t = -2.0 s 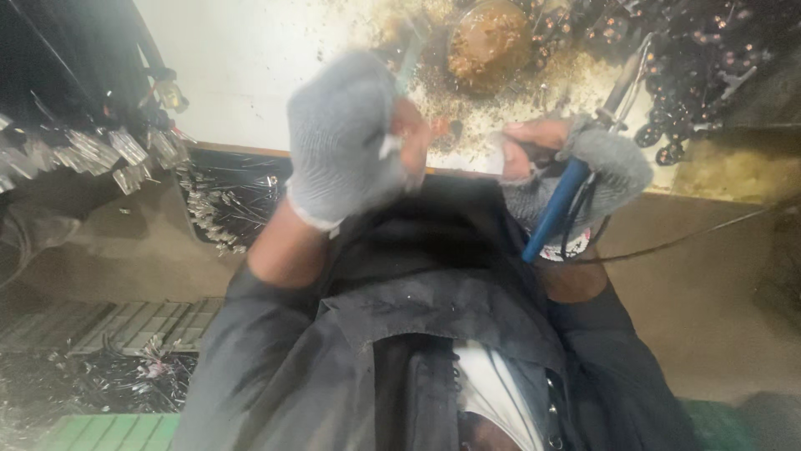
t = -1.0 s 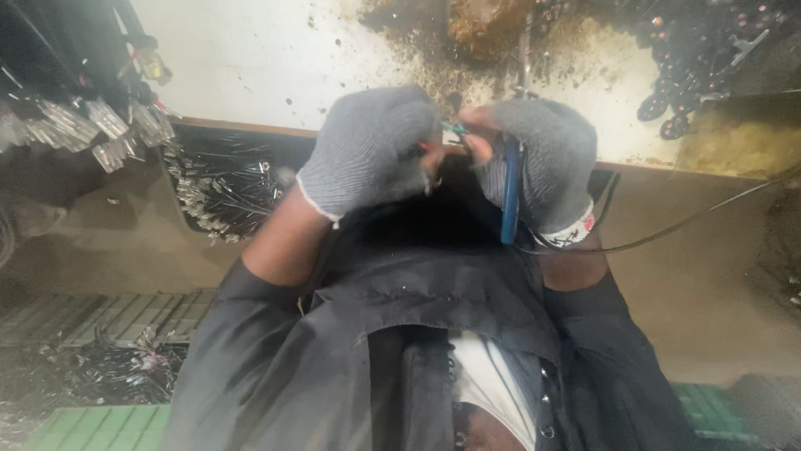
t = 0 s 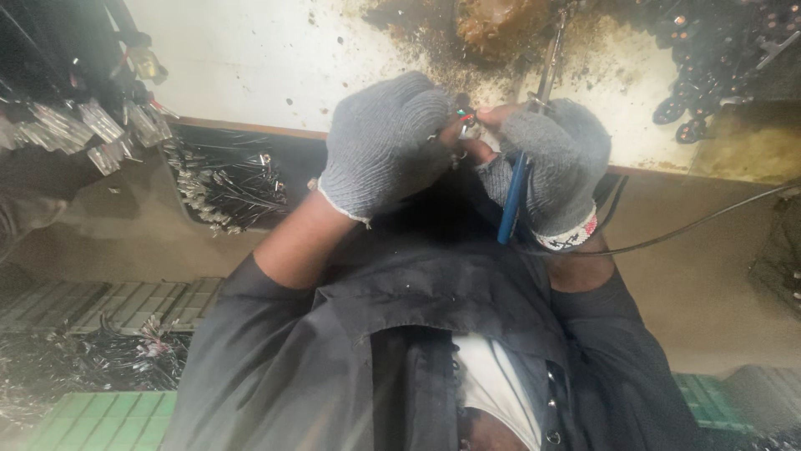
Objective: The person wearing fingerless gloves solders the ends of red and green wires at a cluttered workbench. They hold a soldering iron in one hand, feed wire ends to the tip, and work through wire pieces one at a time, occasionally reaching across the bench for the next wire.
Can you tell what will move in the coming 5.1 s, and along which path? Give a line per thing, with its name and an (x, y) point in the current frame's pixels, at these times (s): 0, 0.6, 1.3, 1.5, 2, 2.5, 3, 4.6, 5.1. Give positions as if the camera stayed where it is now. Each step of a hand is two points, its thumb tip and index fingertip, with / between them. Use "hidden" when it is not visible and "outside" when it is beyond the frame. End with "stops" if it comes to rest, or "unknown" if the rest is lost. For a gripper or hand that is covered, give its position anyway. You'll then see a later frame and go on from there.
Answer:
blue-handled soldering iron: (529, 135) (521, 206) (512, 206) (522, 206) (518, 212) (521, 210) (567, 161) (647, 119) (577, 127)
black cable with red and green wires: (456, 123) (460, 125) (463, 127) (463, 128) (466, 128) (466, 128) (465, 124) outside hidden
small round black contact plate: (466, 115) (464, 113) (468, 114) (467, 114) (470, 118) (470, 117) (473, 121) outside hidden
left hand: (459, 118)/(442, 124) (457, 134)/(443, 130) (463, 140)/(452, 127) (462, 133)/(453, 122) (468, 144)/(462, 112) (466, 142)/(454, 125) (459, 127)/(445, 131) outside (601, 447)/(619, 432)
right hand: (465, 132)/(480, 111) (495, 192)/(503, 171) (483, 192)/(488, 178) (483, 190)/(491, 175) (496, 197)/(503, 186) (498, 187)/(503, 182) (516, 131)/(514, 137) (540, 99)/(585, 68) (500, 125)/(534, 93)

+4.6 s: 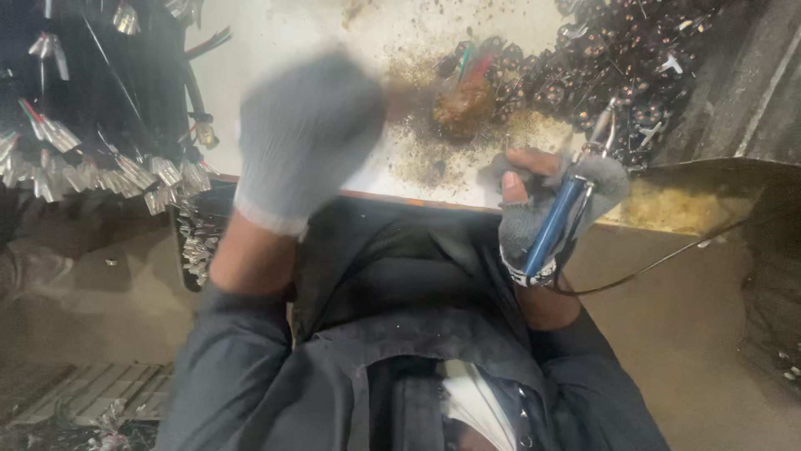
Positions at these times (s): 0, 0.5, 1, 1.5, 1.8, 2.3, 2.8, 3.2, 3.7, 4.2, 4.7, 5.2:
blue-handled soldering iron: (573, 188) (529, 197) (566, 138) (569, 188) (534, 189) (531, 228) (485, 224) (517, 198) (498, 192) (491, 187) (568, 208) (527, 206)
black cable with red and green wires: hidden hidden hidden hidden hidden hidden hidden hidden hidden hidden (432, 223) (458, 217)
small round black contact plate: hidden hidden hidden (487, 186) (463, 194) (462, 214) (434, 184) (448, 183) stops
left hand: (397, 88)/(370, 99) outside (450, 245)/(452, 232) (452, 203)/(460, 174) (451, 209)/(466, 179) (453, 215)/(449, 204) (423, 192)/(424, 189) (437, 206)/(441, 198) unknown
right hand: (497, 175)/(525, 154) (472, 196)/(494, 172) (514, 127)/(561, 104) (498, 175)/(536, 163) (468, 204)/(479, 196) (467, 216)/(479, 209) (462, 201)/(460, 196) (460, 189)/(480, 184) (447, 184)/(466, 173) (446, 174)/(469, 161) (482, 214)/(497, 205) (463, 218)/(468, 212)

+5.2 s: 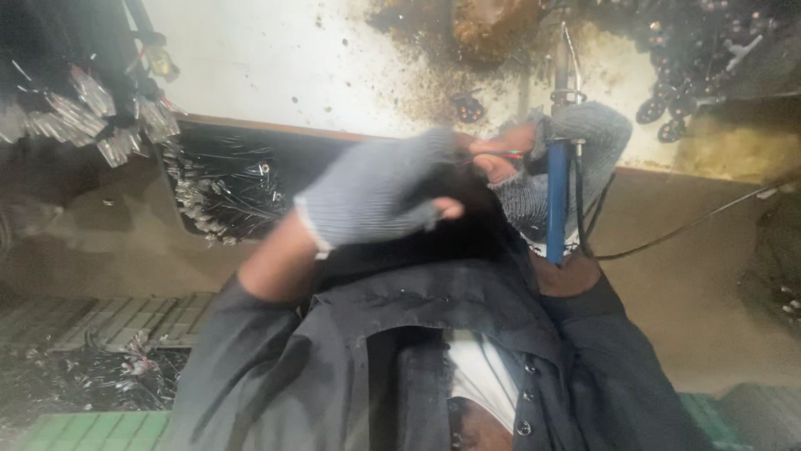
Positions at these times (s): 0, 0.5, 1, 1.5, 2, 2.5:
blue-handled soldering iron: (559, 142) (589, 141) (587, 167) (577, 160) (586, 162) (574, 172)
black cable with red and green wires: (476, 155) (478, 154) (468, 163) (458, 150) (459, 153) (459, 167)
left hand: (449, 214)/(456, 156) (463, 151)/(460, 153) (474, 171)/(453, 167) (457, 159)/(451, 145) (460, 162)/(457, 130) (455, 180)/(465, 149)
right hand: (481, 157)/(487, 149) (493, 154)/(501, 146) (494, 170)/(508, 162) (480, 179)/(493, 172) (495, 172)/(506, 166) (487, 179)/(499, 176)

